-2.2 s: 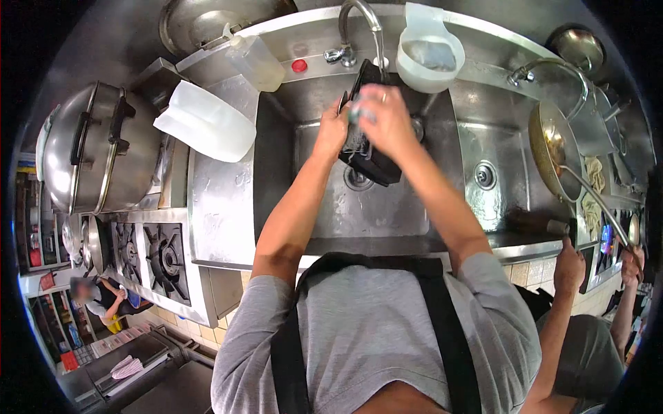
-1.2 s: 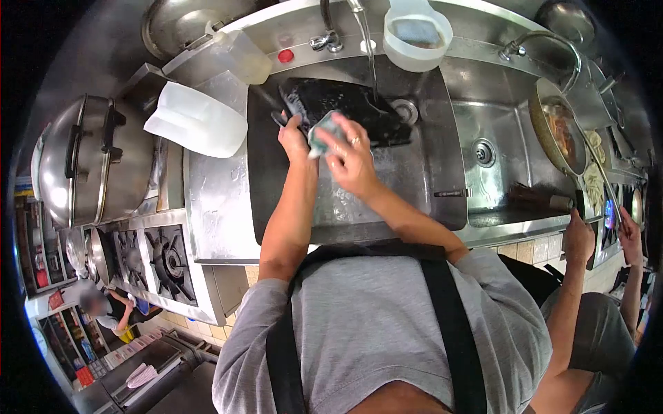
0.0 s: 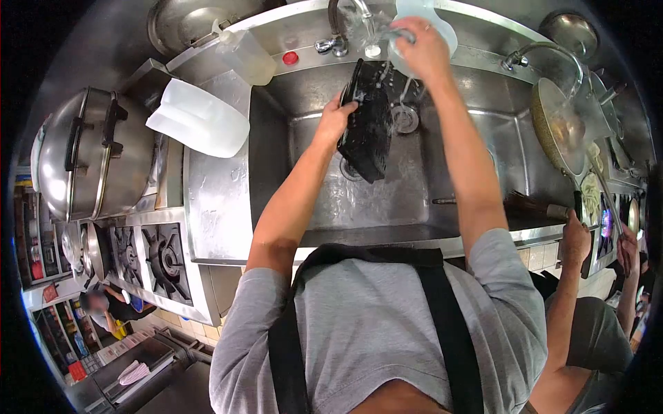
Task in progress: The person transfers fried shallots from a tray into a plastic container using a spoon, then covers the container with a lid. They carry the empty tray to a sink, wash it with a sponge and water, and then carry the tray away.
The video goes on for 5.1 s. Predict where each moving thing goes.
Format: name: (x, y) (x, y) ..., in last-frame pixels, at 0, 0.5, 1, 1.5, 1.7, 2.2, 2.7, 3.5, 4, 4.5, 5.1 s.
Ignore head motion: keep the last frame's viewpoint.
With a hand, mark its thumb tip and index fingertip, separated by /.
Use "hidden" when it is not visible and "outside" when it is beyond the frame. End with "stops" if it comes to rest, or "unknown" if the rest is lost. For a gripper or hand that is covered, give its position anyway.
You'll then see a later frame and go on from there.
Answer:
black plastic tray: (368, 122) (378, 121) (372, 126) (368, 116) (374, 122) (394, 139) (349, 94) (376, 139) (357, 135) (286, 153) (245, 154)
blue-green sponge: (402, 36) (431, 37) stops
metal spoon: hidden hidden hidden (338, 88) (344, 84) (397, 56) hidden hidden hidden hidden hidden
left hand: (357, 103)/(360, 92) (368, 92)/(369, 90) (366, 99)/(365, 91) (346, 95)/(347, 86) (354, 86)/(353, 80) (399, 57)/(397, 49) (358, 90)/(359, 106) (314, 134)/(330, 137) (300, 141)/(302, 136) (255, 183)/(235, 166) (227, 212)/(206, 204)
right hand: (399, 40)/(395, 26) (342, 59)/(346, 65) (355, 63)/(352, 68) (356, 51)/(354, 47) (374, 86)/(373, 81) (400, 108)/(402, 107) (358, 114)/(361, 109) (351, 64)/(340, 69) (371, 69)/(372, 73) (309, 47)/(312, 44) (311, 54)/(309, 50)

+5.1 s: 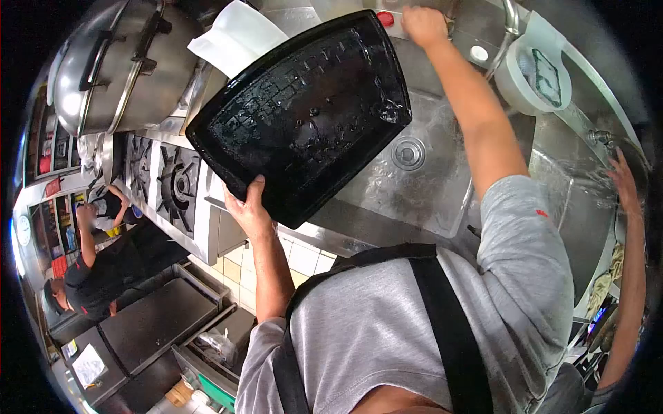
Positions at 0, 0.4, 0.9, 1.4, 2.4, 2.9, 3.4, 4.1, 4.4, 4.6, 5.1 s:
black plastic tray: (302, 116) (293, 126) (313, 165) (364, 151) (431, 152) (424, 161) (416, 144) (389, 137) (385, 138) (389, 131) (395, 127)
blue-green sponge: (546, 77) (546, 77) (546, 77) (545, 71) (375, 108) (386, 95) (365, 124) (424, 112) (451, 109) (434, 150) (367, 172)
left hand: (261, 178)/(238, 160) (245, 199)/(222, 181) (242, 230)/(221, 201) (286, 178)/(302, 159) (375, 142)/(360, 113) (367, 151)/(357, 119) (349, 120)/(341, 103) (332, 111)/(328, 92) (338, 103)/(336, 80) (341, 104)/(335, 81) (356, 113)/(346, 95)
right hand: (410, 24)/(409, 20) (426, 113)/(423, 89) (436, 166)/(450, 163) (548, 86)/(549, 85) (377, 127)/(372, 109) (387, 110)/(392, 98) (362, 140)/(359, 122) (423, 131)/(417, 116) (450, 128)/(445, 121) (437, 158)/(430, 149) (363, 175)/(362, 166)

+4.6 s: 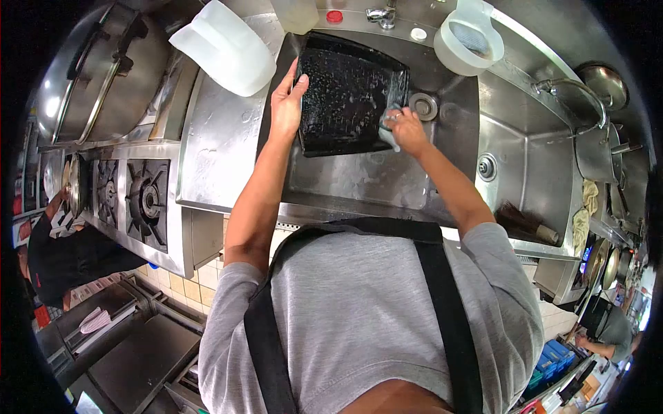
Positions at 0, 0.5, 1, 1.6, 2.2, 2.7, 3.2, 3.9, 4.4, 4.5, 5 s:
black plastic tray: (350, 95) (354, 98) (351, 109) (346, 114) (389, 127) (409, 125) (403, 120) (395, 99) (397, 101) (400, 91) (404, 113)
blue-green sponge: (391, 126) (333, 150) (483, 27) (482, 43) stops
metal spoon: hidden hidden hidden hidden hidden hidden hidden (373, 75) (362, 75) (357, 77) hidden
left hand: (308, 76)/(300, 60) (319, 89)/(308, 76) (300, 97)/(291, 92) (294, 101)/(286, 101) (357, 93)/(353, 88) (398, 83)/(391, 81) (398, 79)/(393, 70) (402, 104)/(428, 100) (393, 102)/(421, 95) (391, 93)/(412, 78) (357, 95)/(355, 93)
right hand: (395, 128)/(387, 123) (331, 147)/(328, 140) (483, 26)/(485, 17) (353, 17)/(360, 19) (409, 55)/(410, 55) (412, 49)/(403, 45) (413, 52)/(409, 54) (409, 48)/(396, 53) (405, 50)/(399, 51) (410, 53)/(406, 50) (411, 46)/(406, 48)

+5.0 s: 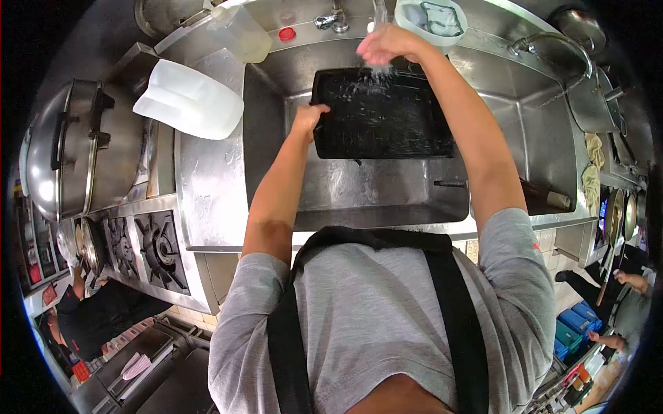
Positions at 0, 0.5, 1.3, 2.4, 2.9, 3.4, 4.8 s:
black plastic tray: (381, 114) (333, 146) (263, 160) (489, 347) (526, 351) (549, 313) (554, 307)
left hand: (328, 109)/(327, 106) (293, 149)/(280, 123) (222, 232)/(191, 224) (453, 355)/(474, 368) (512, 361)/(536, 355) (543, 263)/(543, 257) (512, 249)/(510, 251)
right hand: (367, 46)/(363, 48) (305, 23)/(306, 22) (352, 115)/(349, 106) (496, 347)/(487, 334) (530, 350)/(531, 345) (552, 322)/(551, 318) (558, 308)/(558, 307)

